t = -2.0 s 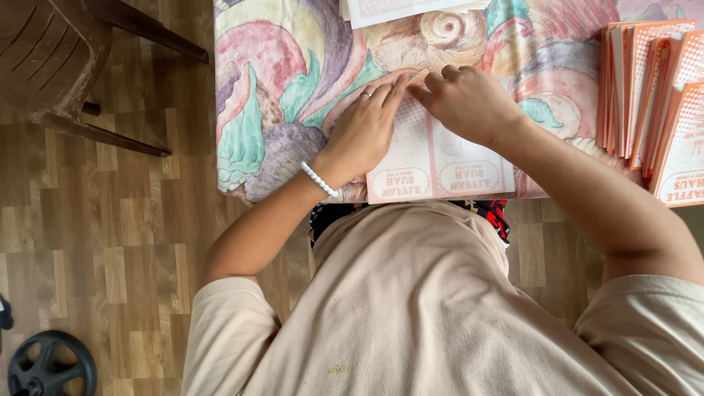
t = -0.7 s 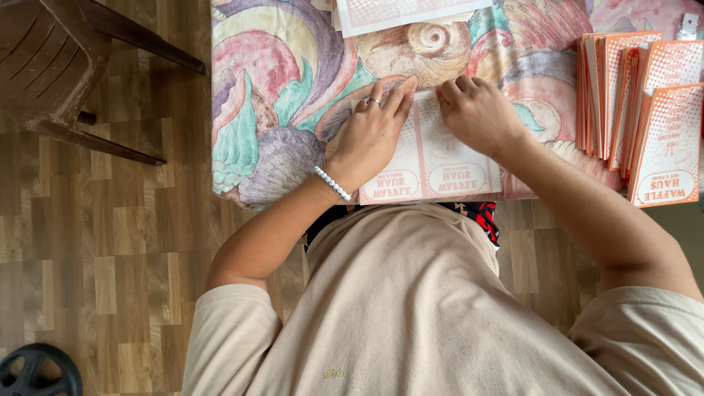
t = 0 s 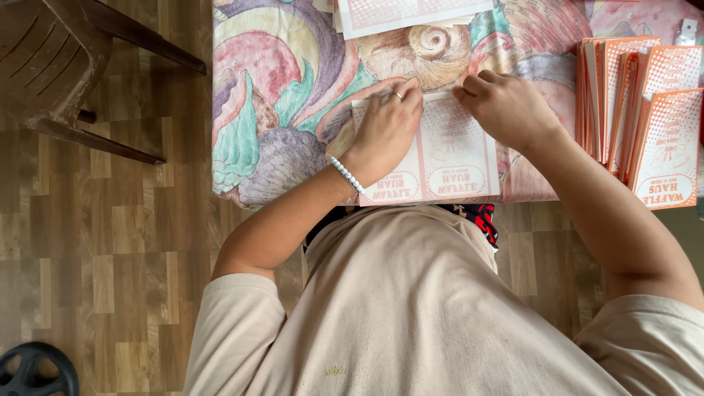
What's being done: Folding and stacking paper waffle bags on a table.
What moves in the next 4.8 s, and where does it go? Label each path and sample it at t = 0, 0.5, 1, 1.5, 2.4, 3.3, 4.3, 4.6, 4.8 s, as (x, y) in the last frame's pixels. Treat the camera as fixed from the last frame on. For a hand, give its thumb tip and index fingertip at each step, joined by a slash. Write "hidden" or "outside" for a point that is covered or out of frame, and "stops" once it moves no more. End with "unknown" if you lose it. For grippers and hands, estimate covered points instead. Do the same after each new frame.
orange and white paper waffle bag: (425, 148) (426, 147) (424, 147) (424, 145) (424, 147) (451, 99) (428, 158) (431, 155) (429, 151)
left hand: (408, 116)/(411, 111) (407, 126)/(417, 93) (407, 111)/(425, 93) (410, 121)/(436, 90) (420, 100)/(436, 95) (394, 88)/(405, 72) (376, 142)/(374, 169) (382, 139)/(377, 166) (380, 131)/(375, 106)
right hand: (480, 96)/(463, 94) (474, 97)/(471, 96) (472, 98)/(441, 88) (481, 95)/(473, 92) (528, 88)/(497, 84) (469, 99)/(556, 31) (466, 78)/(474, 45) (393, 90)/(392, 74) (387, 78)/(387, 79)

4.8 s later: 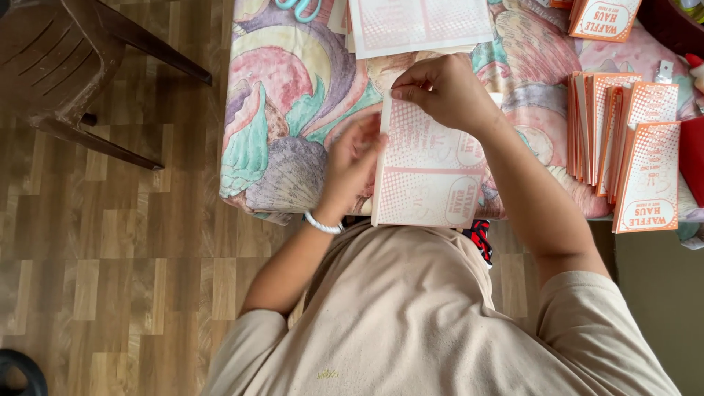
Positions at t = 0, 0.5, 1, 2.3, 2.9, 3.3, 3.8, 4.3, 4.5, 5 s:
orange and white paper waffle bag: (431, 161) (435, 109) (442, 103) (422, 162) stops
left hand: (387, 138)/(382, 116) (364, 78)/(369, 79) (371, 82)/(376, 86) (366, 99)/(376, 95) (367, 110)/(389, 98) (380, 109)/(373, 115) (374, 99)/(374, 114) (371, 100)/(372, 116) (372, 101)/(370, 118) (375, 116)/(376, 110)
right hand: (394, 91)/(395, 93) (524, 118)/(596, 10) (491, 98)/(551, 45) (451, 100)/(446, 95) (445, 103)/(451, 112) (447, 106)/(452, 108) (453, 111)/(421, 100) (447, 112)/(411, 98) stops

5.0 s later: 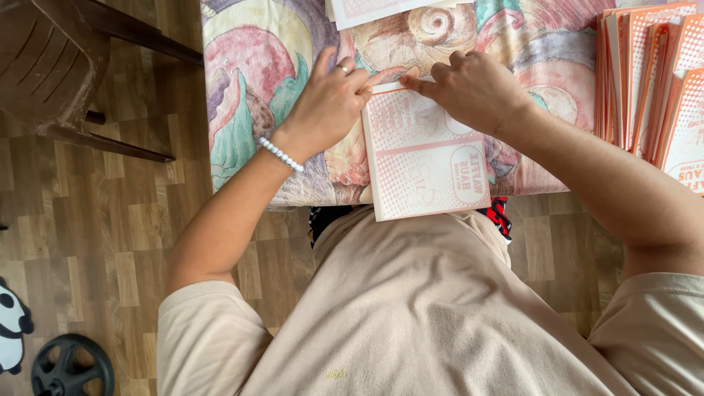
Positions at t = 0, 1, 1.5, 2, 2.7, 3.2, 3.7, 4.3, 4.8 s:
orange and white paper waffle bag: (426, 150) (427, 149) (428, 147) (422, 148) (465, 113) (460, 127) (435, 197) (446, 154) (437, 182)
left hand: (366, 100)/(368, 92) (382, 108)/(397, 84) (404, 108)/(403, 71) (400, 109)/(395, 74) (370, 141)/(372, 107) (380, 135)/(382, 128) (374, 144)/(374, 151) (396, 191)/(383, 133) (395, 169)/(399, 149)
right hand: (445, 84)/(403, 78) (458, 82)/(450, 79) (503, 71)/(468, 73) (492, 108)/(513, 69) (499, 108)/(523, 77) (504, 133)/(574, 51) (572, 231)/(601, 149) (456, 141)/(491, 63) (444, 164)/(461, 142)

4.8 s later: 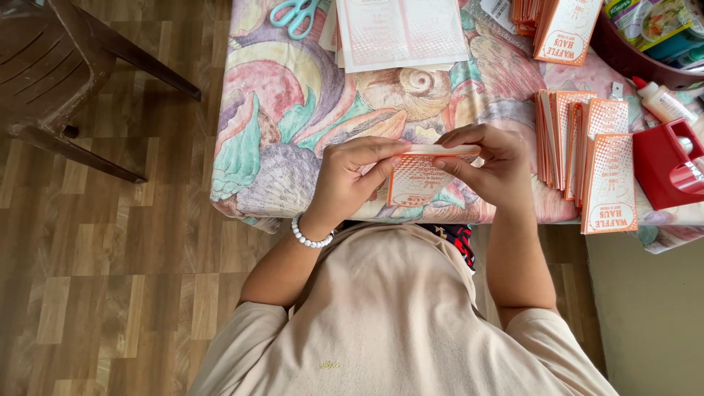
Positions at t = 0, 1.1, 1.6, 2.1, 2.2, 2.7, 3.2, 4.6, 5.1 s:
orange and white paper waffle bag: (429, 174) (420, 189) (410, 135) (402, 137) (400, 138) (399, 136) (400, 135) (606, 157) (575, 154)
stack of folded orange waffle bags: (587, 154) (587, 154) (587, 154) (587, 154) (587, 154) (587, 154) (587, 154) (587, 154) (569, 132)
left hand: (398, 157)/(405, 138) (395, 156)/(397, 148) (363, 127)/(365, 117) (374, 162)/(380, 135) (372, 164)/(377, 137) (366, 167)/(376, 131) (365, 172)/(373, 135) (514, 108)/(484, 74) (591, 148)/(542, 120)
right hand: (433, 165)/(447, 146) (453, 168)/(467, 154) (367, 147)/(370, 138) (389, 169)/(386, 170) (390, 167)/(389, 169) (406, 161)/(403, 163) (388, 152)/(389, 136) (630, 149)/(625, 148) (583, 144)/(624, 138)

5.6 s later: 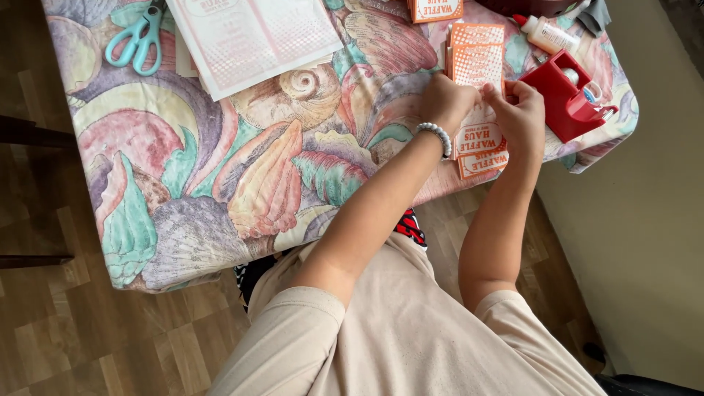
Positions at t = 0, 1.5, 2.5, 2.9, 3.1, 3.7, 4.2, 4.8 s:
orange and white paper waffle bag: (477, 99) (415, 76) hidden hidden hidden hidden hidden hidden
stack of folded orange waffle bags: (477, 99) (428, 80) (478, 83) (474, 88) (477, 90) (477, 94) (477, 98) (470, 99)
left hand: (478, 99)/(462, 93) (419, 78)/(411, 68) (481, 123)/(428, 24) (471, 123)/(416, 59) (473, 130)/(439, 87) (456, 117)/(442, 95) (458, 121)/(446, 110) (455, 120)/(451, 113)
right hand: (485, 84)/(488, 92) (514, 73)/(520, 53) (465, 101)/(494, 59) (472, 101)/(505, 70) (472, 100)/(506, 77) (463, 95)/(499, 77) (471, 101)/(521, 94) (462, 99)/(528, 88)

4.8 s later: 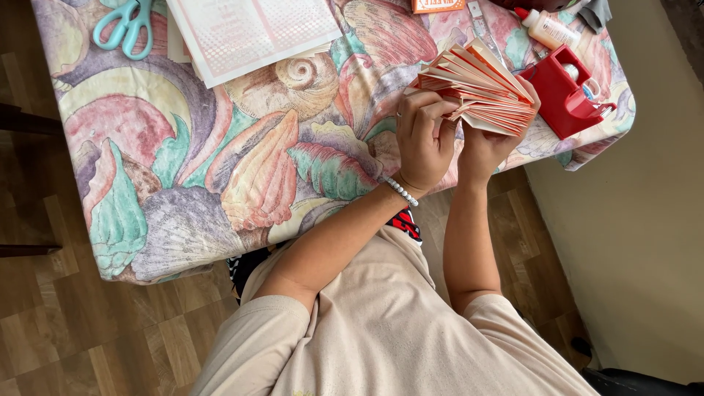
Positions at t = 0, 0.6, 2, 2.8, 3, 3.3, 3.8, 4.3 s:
stack of folded orange waffle bags: (477, 88) (479, 89) (486, 81) (496, 68) (493, 68) (496, 73) (495, 97) (457, 101)
left hand: (460, 109)/(457, 102) (470, 110)/(475, 97) (481, 111)/(439, 14) (475, 96)/(460, 54) (487, 91)/(468, 55) (471, 83)/(458, 74) (489, 113)/(472, 48) (409, 97)/(400, 97)
right hand: (467, 90)/(535, 79) (469, 92)/(532, 78) (475, 100)/(501, 82) (579, 113)/(614, 52) (491, 86)/(488, 49) (520, 109)/(599, 27) (510, 73)/(532, 44) (505, 111)/(581, 54)

